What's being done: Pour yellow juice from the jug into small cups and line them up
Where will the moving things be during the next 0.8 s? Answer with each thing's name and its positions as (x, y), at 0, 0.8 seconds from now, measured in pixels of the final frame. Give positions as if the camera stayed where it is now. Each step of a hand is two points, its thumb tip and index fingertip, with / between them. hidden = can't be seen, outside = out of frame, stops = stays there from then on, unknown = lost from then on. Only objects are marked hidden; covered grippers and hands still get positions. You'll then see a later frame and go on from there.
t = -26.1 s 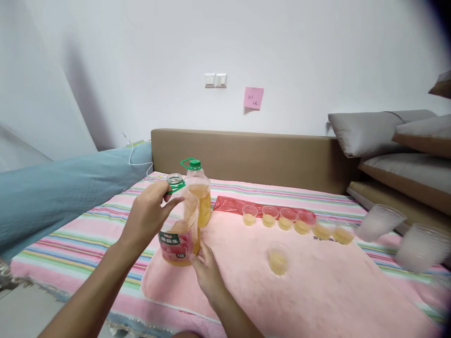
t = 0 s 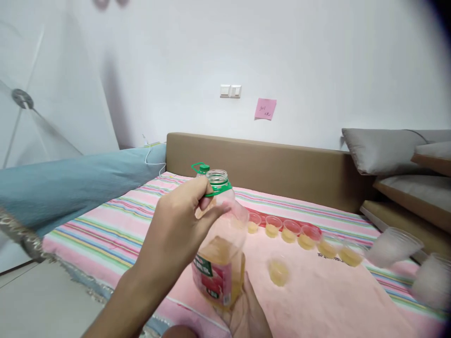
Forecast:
open juice jug with pink label: (219, 249) (179, 228)
left hand: (220, 202)/(200, 213) (184, 196)/(169, 200)
right hand: (234, 274)/(230, 266) (186, 256)/(189, 238)

